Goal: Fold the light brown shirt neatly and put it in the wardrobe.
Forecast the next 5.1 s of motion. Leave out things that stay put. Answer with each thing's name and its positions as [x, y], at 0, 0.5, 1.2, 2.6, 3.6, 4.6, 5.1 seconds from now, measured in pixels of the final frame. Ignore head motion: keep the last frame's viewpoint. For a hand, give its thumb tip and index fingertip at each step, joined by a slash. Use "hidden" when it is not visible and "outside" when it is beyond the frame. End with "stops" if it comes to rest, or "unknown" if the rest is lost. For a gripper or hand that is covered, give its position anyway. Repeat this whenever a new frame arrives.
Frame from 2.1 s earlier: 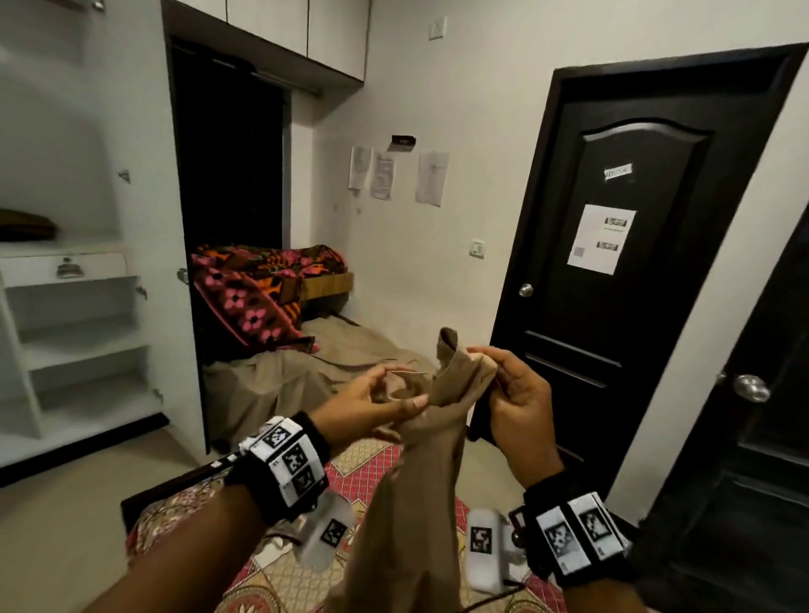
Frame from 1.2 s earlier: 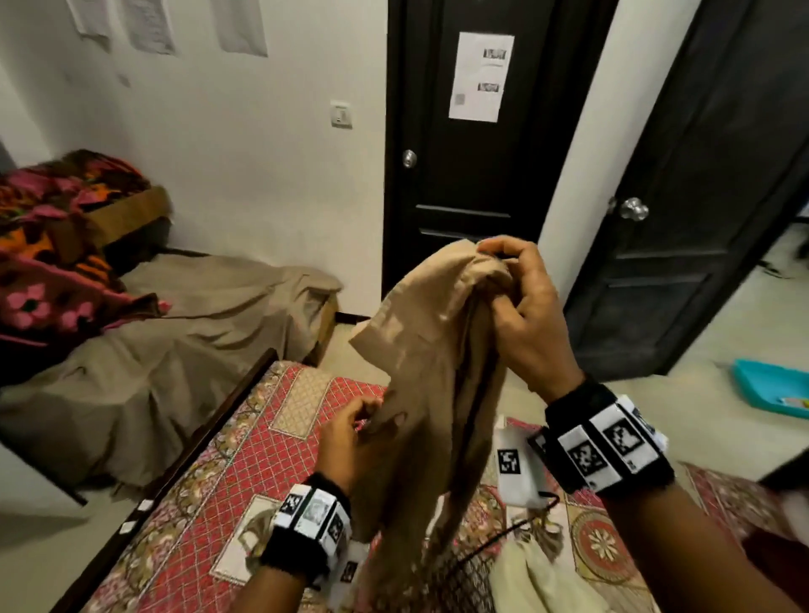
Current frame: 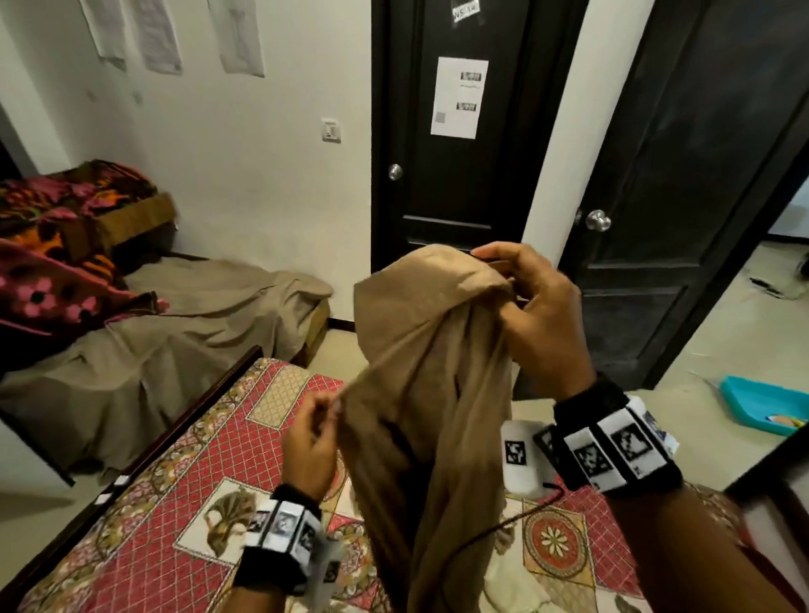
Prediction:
light brown button-up shirt: [430, 430] [379, 474] [306, 468] [313, 366] [321, 505] [352, 511] [346, 511]
pale cream garment: [514, 591] [514, 591] [514, 591] [514, 591] [514, 591] [646, 586] outside
left hand: [342, 406]/[347, 409] [298, 301]/[304, 311] [98, 297]/[104, 306] [185, 364]/[192, 357] [233, 601]/[220, 599] outside outside
right hand: [485, 283]/[478, 252] [477, 422]/[468, 417] [462, 402]/[455, 404] [418, 410]/[418, 396] outside [658, 600]/[688, 602] outside

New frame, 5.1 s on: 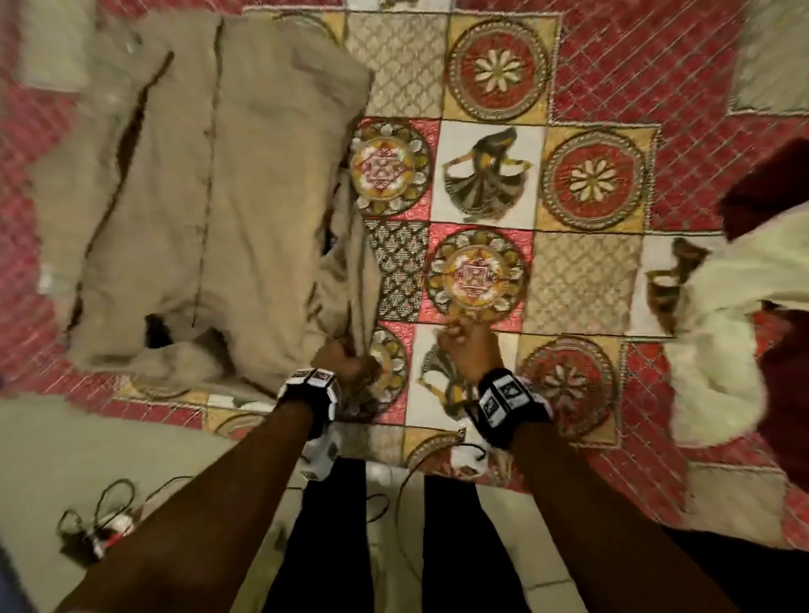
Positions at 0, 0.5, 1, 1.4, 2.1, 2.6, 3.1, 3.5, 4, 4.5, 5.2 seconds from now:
light brown button-up shirt: [215, 209] [179, 215] [158, 216] [193, 220] [235, 240] [247, 232] [260, 239] [252, 240] [248, 245] [287, 242] [310, 239]
left hand: [379, 361]/[360, 341] [334, 395]/[329, 384] [314, 405]/[312, 396] [340, 387]/[333, 388] [370, 379]/[365, 342] [387, 381]/[377, 318] [393, 348]/[370, 307] [378, 371]/[351, 301] [384, 372]/[345, 289] [476, 307]/[473, 257] [492, 335]/[467, 248]
right hand: [445, 330]/[443, 334] [327, 222]/[322, 240] [457, 232]/[496, 209] [578, 246]/[586, 222] [486, 208]/[537, 196] [612, 282]/[605, 282] [604, 244]/[611, 261] [567, 244]/[574, 231] [416, 341]/[423, 293] [522, 275]/[532, 240] [577, 250]/[634, 213]

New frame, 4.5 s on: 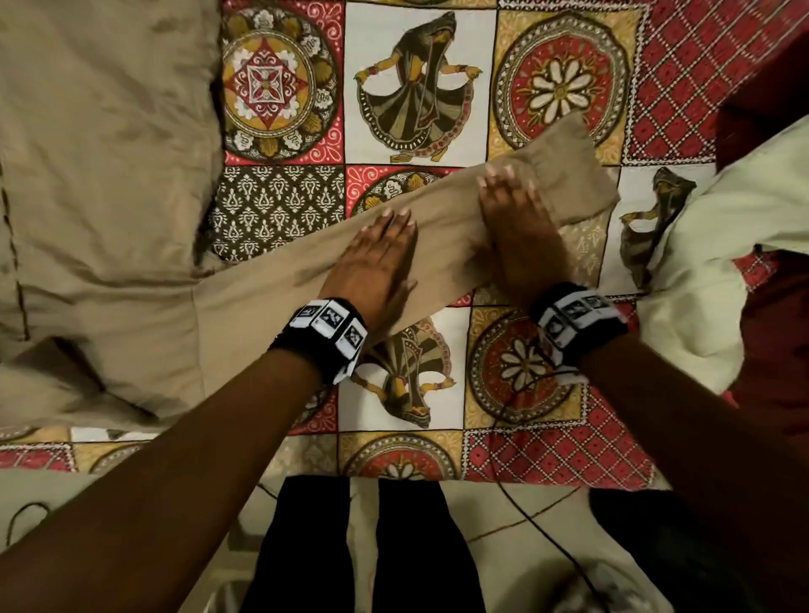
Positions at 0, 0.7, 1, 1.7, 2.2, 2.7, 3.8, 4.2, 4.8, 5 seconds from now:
light brown button-up shirt: [107, 215] [142, 207] [51, 199] outside outside outside outside outside outside outside
left hand: [418, 279]/[410, 212] [442, 313]/[402, 198] [312, 294]/[281, 257] outside outside outside outside outside outside outside
right hand: [475, 232]/[486, 182] [544, 193]/[614, 136] [405, 284]/[403, 263] [48, 422]/[73, 347] [93, 442]/[79, 454] [79, 412]/[101, 349] outside outside outside outside

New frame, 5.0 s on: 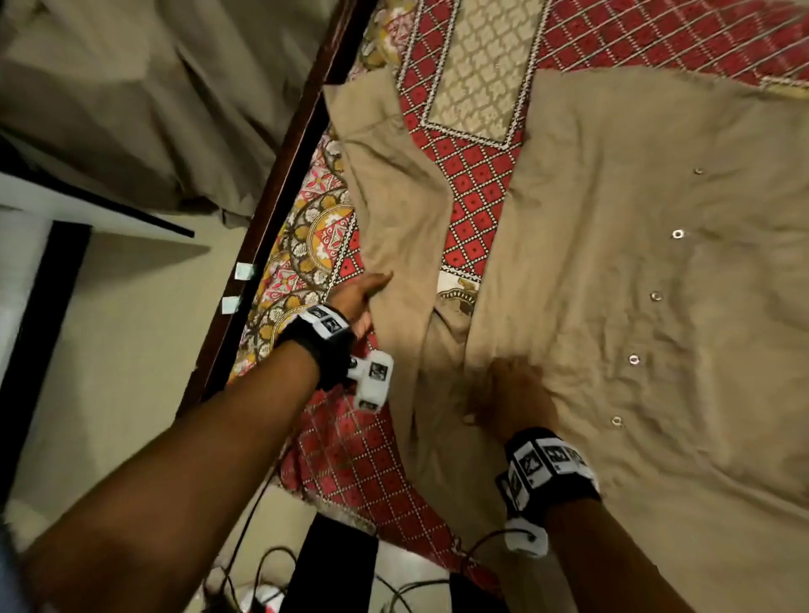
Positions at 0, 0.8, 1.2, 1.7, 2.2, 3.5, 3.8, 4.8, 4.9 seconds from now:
light brown button-up shirt: [638, 316] [615, 283] [610, 302] [613, 332] [602, 335] [642, 334] [660, 336] [701, 401] [699, 403]
left hand: [393, 281]/[400, 281] [308, 84]/[331, 82] [256, 109]/[266, 106] [216, 125]/[209, 125] [299, 199]/[299, 156] [426, 346]/[428, 288] [543, 468]/[548, 414] outside outside
right hand: [473, 406]/[491, 377] [480, 392]/[477, 378] [326, 381]/[372, 367] [364, 415]/[368, 418] [346, 324]/[379, 292] [515, 484]/[536, 452] [658, 504]/[677, 468] [781, 593]/[800, 609] [772, 593]/[790, 607]

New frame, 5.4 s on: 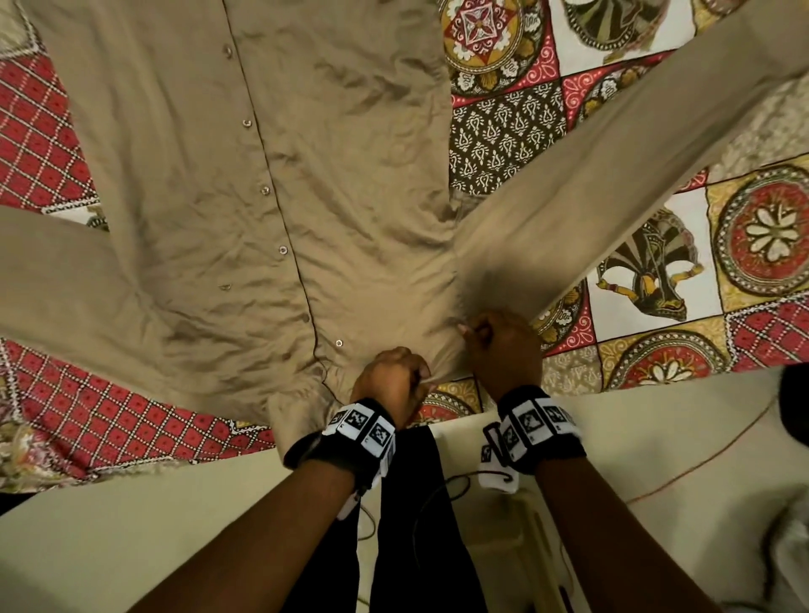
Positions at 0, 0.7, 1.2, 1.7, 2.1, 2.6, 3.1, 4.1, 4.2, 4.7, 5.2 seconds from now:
light brown button-up shirt: [272, 190] [263, 172] [271, 162] [271, 169] [276, 162] [279, 177] [274, 167] [270, 150] stops
left hand: [432, 386]/[425, 378] [428, 301]/[429, 288] [467, 270]/[456, 279] [451, 260]/[451, 261] [454, 259]/[457, 263] [459, 315]/[395, 295] [399, 193]/[335, 178] [425, 175]/[368, 134] [440, 169]/[397, 126] [438, 166]/[392, 124] [385, 199]/[322, 168]
right hand: [463, 332]/[473, 337] [462, 124]/[465, 136] outside outside outside [403, 226]/[360, 203] [366, 151]/[331, 126] [381, 100]/[345, 67] [393, 81]/[357, 38] outside [286, 31]/outside

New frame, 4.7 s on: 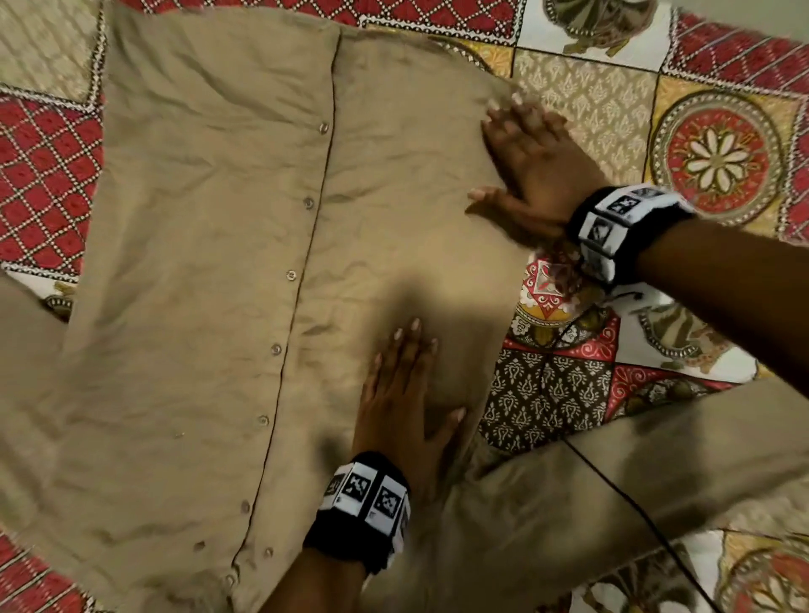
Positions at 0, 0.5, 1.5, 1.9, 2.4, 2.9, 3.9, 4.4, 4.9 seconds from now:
light brown button-up shirt: [288, 316] [286, 313] [275, 347] [283, 362] [286, 360] [289, 330] [282, 337] [382, 429] [449, 466]
left hand: [459, 405]/[428, 337] [388, 418]/[336, 348] [388, 612]/[314, 508] [330, 595]/[289, 526] [320, 452]/[316, 393] [331, 387]/[329, 332] [465, 473]/[469, 416] [543, 559]/[509, 458] [625, 539]/[612, 469]
right hand: [472, 195]/[488, 122] [357, 208]/[349, 132] [414, 385]/[461, 305] [347, 563]/[359, 503] [373, 479]/[380, 423] [399, 407]/[432, 361] [574, 497]/[599, 448] [605, 505]/[650, 431] [706, 463]/[735, 402]

